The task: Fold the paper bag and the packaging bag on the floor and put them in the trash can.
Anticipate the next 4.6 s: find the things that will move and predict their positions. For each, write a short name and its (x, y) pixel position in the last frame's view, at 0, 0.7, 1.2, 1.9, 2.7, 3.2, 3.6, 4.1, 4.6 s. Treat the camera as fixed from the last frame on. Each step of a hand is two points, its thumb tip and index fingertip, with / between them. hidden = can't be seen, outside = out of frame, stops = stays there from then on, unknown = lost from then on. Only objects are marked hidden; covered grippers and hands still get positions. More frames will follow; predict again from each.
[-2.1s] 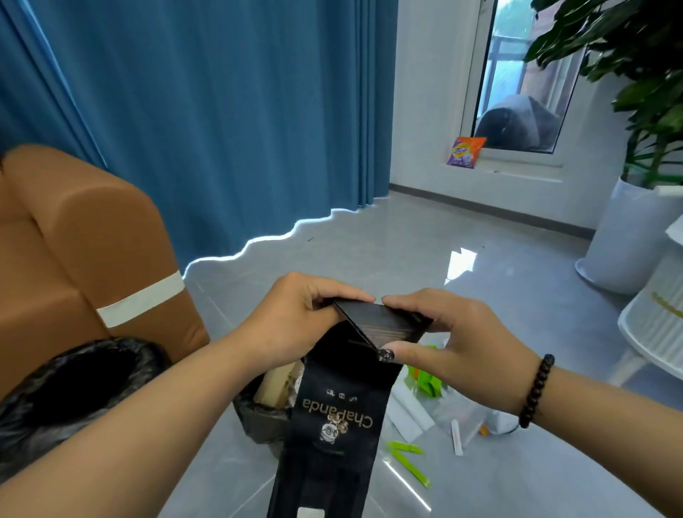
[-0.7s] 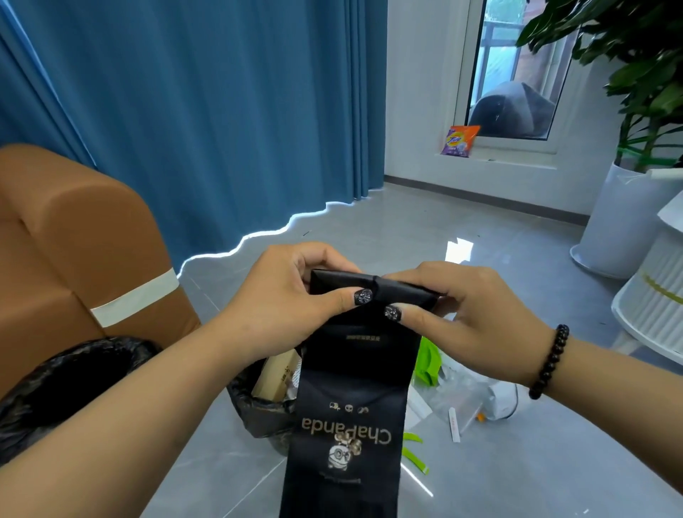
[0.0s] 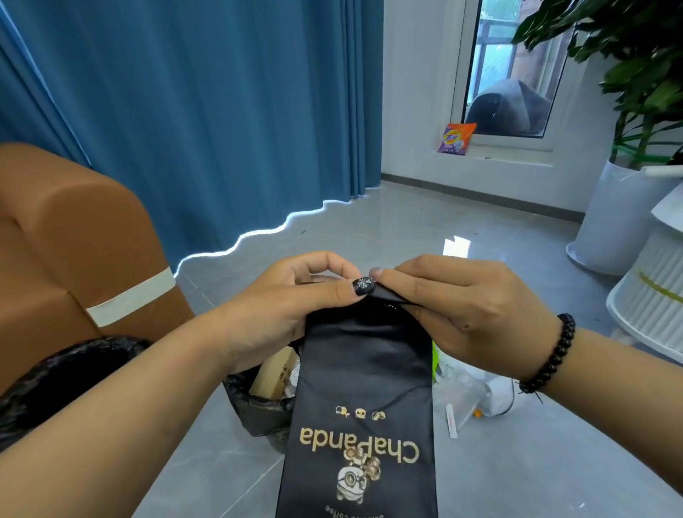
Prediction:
black ChaPanda bag: (361, 411) (364, 426) outside outside (425, 418) (401, 436) (365, 469) (354, 471) (381, 445)
left hand: (366, 296)/(366, 288) (374, 297)/(362, 313) (344, 382)/(347, 393) (323, 385)/(328, 386) (341, 342)/(333, 280) (339, 319)/(342, 325) (356, 343)/(352, 355) (364, 342)/(353, 347) (384, 327)/(395, 324)
right hand: (396, 290)/(374, 267) (403, 282)/(379, 275) (380, 453)/(391, 437) outside/(343, 500) (438, 395)/(416, 395) (419, 448)/(395, 442) (413, 350)/(405, 286) (404, 367)/(392, 347) (409, 343)/(410, 327)

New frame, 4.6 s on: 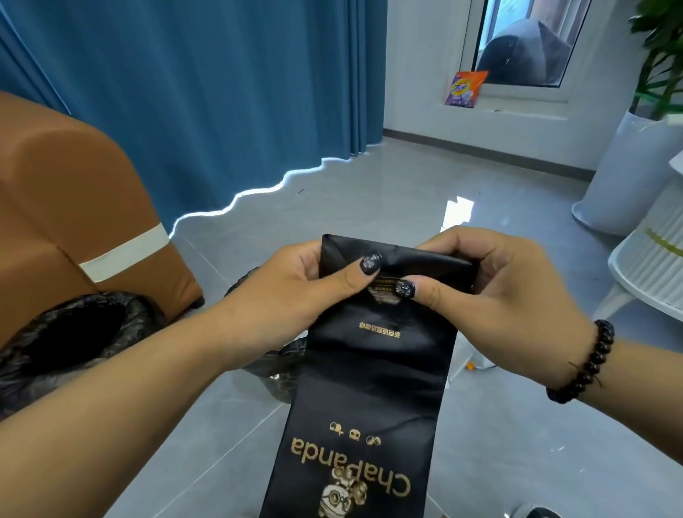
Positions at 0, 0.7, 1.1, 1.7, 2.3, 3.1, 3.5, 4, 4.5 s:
black ChaPanda bag: (368, 385) (393, 401) (368, 382) (389, 386) (382, 370) (371, 331) (371, 330) (372, 317) (368, 296)
left hand: (374, 267)/(388, 268) (372, 283)/(371, 260) (368, 305)/(363, 254) (373, 313)/(371, 268) (370, 289)/(376, 280) (355, 294)/(359, 265) (344, 249)/(385, 285) (357, 325)/(364, 267) (345, 260)/(367, 284)
right hand: (401, 285)/(403, 269) (405, 276)/(400, 273) (398, 308)/(397, 256) (409, 292)/(382, 254) (408, 297)/(391, 258) (399, 301)/(391, 249) (403, 310)/(395, 269) (387, 318)/(383, 272) (380, 305)/(369, 273)

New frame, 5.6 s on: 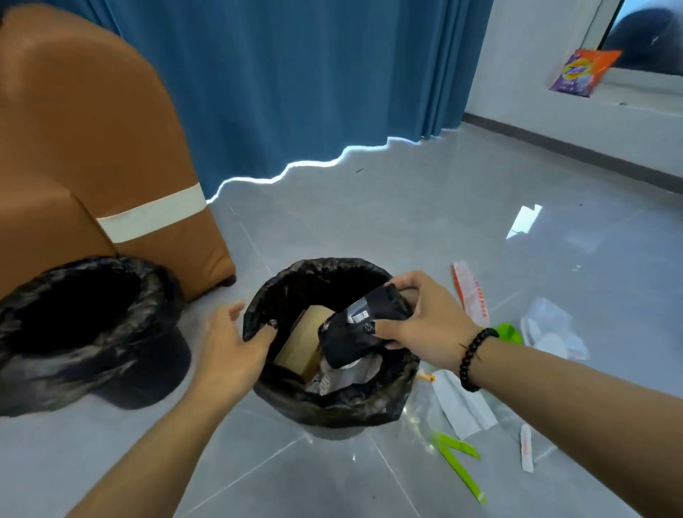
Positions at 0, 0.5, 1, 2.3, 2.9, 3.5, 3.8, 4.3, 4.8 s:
black ChaPanda bag: (361, 324) (308, 381) (318, 364) stops
green paper strip: (457, 461) (457, 461) (457, 461) (484, 466) (448, 381) (366, 342) (412, 364) stops
clear crinkly plastic wrapper: (418, 411) (418, 411) (418, 411) (418, 411) (418, 411) (418, 411) (442, 415) (457, 450) (471, 459)
left hand: (275, 322)/(254, 304) (270, 370)/(242, 321) (260, 380)/(230, 340) (461, 489)/(477, 433) (420, 384)/(428, 376) (345, 351)/(349, 345) (437, 415)/(439, 385) (474, 489)/(463, 464) (474, 468)/(473, 451)
right hand: (369, 327)/(381, 291) (316, 385)/(308, 362) (397, 345)/(378, 328) (509, 515)/(508, 517) (442, 459)/(441, 450) (417, 449)/(412, 428) (466, 455)/(475, 432) (475, 454)/(483, 413) (496, 465)/(473, 454)

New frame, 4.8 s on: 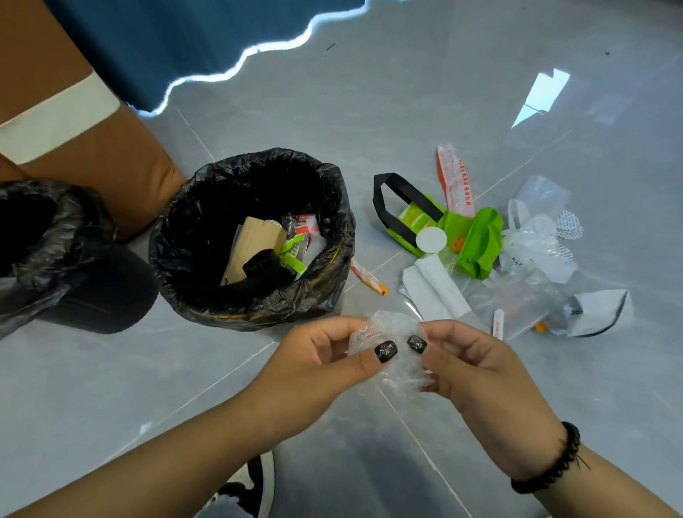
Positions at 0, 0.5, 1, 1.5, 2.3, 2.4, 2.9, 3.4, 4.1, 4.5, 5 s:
clear crinkly plastic wrapper: (391, 350) (384, 358) (390, 347) (389, 342) (295, 254) (298, 255) (296, 229) stops
white paper tissue: (434, 288) (434, 288) (434, 288) (434, 288) (434, 288) (431, 289) (451, 297) (422, 322) (328, 273) (298, 212) (303, 232)
left hand: (394, 360)/(401, 341) (389, 346)/(370, 339) (377, 349)/(360, 323) (378, 351)/(391, 332) (291, 271)/(301, 255) (302, 274)/(302, 271) (336, 271)/(351, 253) (396, 342)/(397, 275) (314, 226)/(318, 215) (272, 232)/(277, 200) (291, 234)/(295, 245)
right hand: (410, 356)/(401, 345) (399, 376)/(387, 327) (392, 370)/(407, 334) (405, 345)/(412, 326) (424, 331)/(423, 292) (431, 343)/(427, 304) (454, 318)/(458, 311) (442, 313)/(425, 248) (353, 374)/(340, 368) (397, 358)/(378, 356) (451, 336)/(451, 313)

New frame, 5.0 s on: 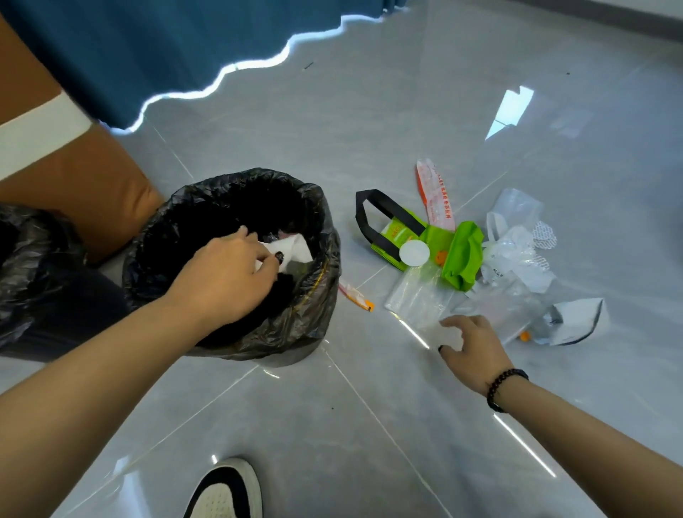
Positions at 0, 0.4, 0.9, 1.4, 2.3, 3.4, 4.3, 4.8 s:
white paper tissue: (288, 252) (249, 250) stops
green bag with black handles: (432, 246) (444, 248) (441, 301) (483, 259) hidden hidden hidden hidden
flat clear plastic bag: (418, 296) (418, 296) (435, 358) (444, 405) stops
round white lid: (414, 253) (414, 253) (427, 314) (430, 361) stops
left hand: (276, 257)/(280, 267) (314, 276)/(312, 274) (331, 318)/(336, 297) (355, 345)/(363, 311) unknown
right hand: (440, 352)/(438, 327) (443, 299)/(452, 266) (482, 323)/(481, 311) (533, 283)/(529, 272) unknown

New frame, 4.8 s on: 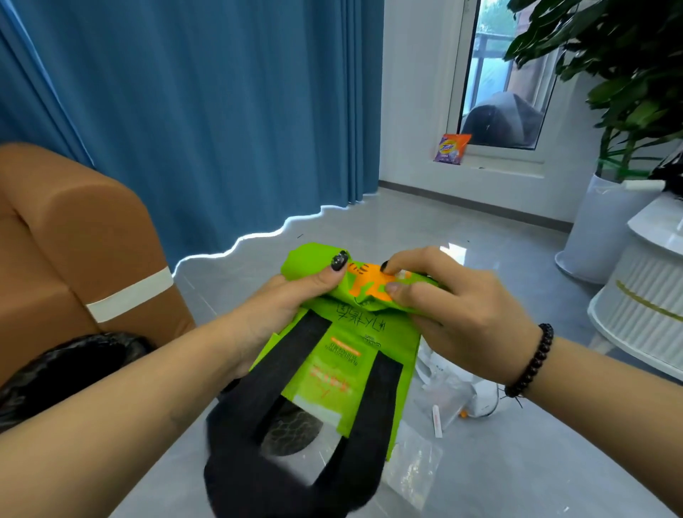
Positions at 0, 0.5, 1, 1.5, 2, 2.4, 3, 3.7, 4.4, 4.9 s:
green bag with black handles: (344, 347) (343, 337) (358, 330) (343, 312) (360, 306) (358, 307) (359, 294) (355, 295) (339, 271) (336, 288)
left hand: (355, 277)/(371, 287) (345, 282)/(358, 277) (357, 253)/(384, 287) (350, 277)/(352, 272) (359, 271)/(375, 282) (321, 244)/(365, 284) (345, 270)/(352, 281) (351, 263)/(366, 282) (327, 250)/(346, 256) (344, 263)/(358, 272)
right hand: (398, 285)/(392, 286) (378, 308)/(379, 270) (401, 285)/(395, 279) (379, 298)/(372, 263) (380, 288)/(390, 273) (382, 288)/(378, 261) (383, 288)/(379, 277) (382, 297)/(387, 274) (364, 309)/(374, 252) (379, 297)/(379, 307)

